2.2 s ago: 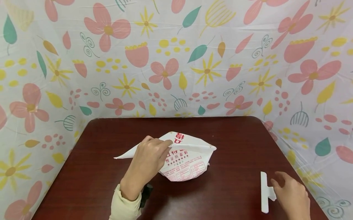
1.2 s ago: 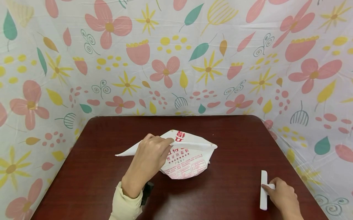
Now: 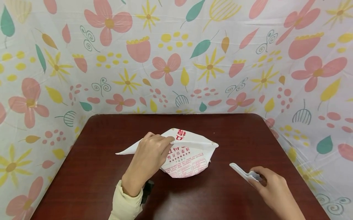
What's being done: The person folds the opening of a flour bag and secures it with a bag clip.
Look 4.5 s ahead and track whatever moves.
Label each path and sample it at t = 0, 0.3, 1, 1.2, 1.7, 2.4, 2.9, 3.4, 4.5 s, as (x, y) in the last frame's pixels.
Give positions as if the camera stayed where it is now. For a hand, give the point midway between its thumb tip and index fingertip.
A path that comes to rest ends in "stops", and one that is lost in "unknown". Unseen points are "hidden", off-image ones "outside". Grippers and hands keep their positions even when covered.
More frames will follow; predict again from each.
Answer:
white plastic bag clip: (247, 175) (243, 173) (228, 166) (225, 164) (216, 158) (202, 148) (195, 143) (195, 143) (210, 138)
right hand: (254, 177) (249, 175) (235, 168) (231, 165) (223, 161) (211, 149) (206, 147) (205, 146) (222, 142)

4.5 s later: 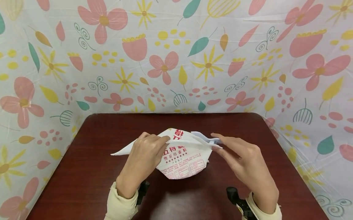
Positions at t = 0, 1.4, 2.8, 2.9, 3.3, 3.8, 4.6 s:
white plastic bag clip: (206, 140) (199, 142) (191, 145) (192, 145) (193, 145) (196, 145) (192, 145)
right hand: (219, 143) (209, 144) (206, 149) (206, 149) (207, 148) (208, 144) (203, 148)

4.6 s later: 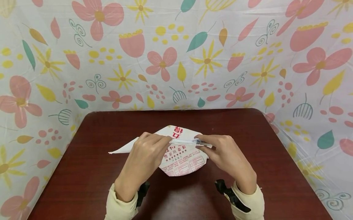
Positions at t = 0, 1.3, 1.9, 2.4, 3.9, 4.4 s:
left hand: (175, 143) (177, 144) (175, 143) (175, 142) (175, 157) (168, 158)
right hand: (202, 145) (200, 141) (199, 145) (199, 144) (198, 153) (195, 164)

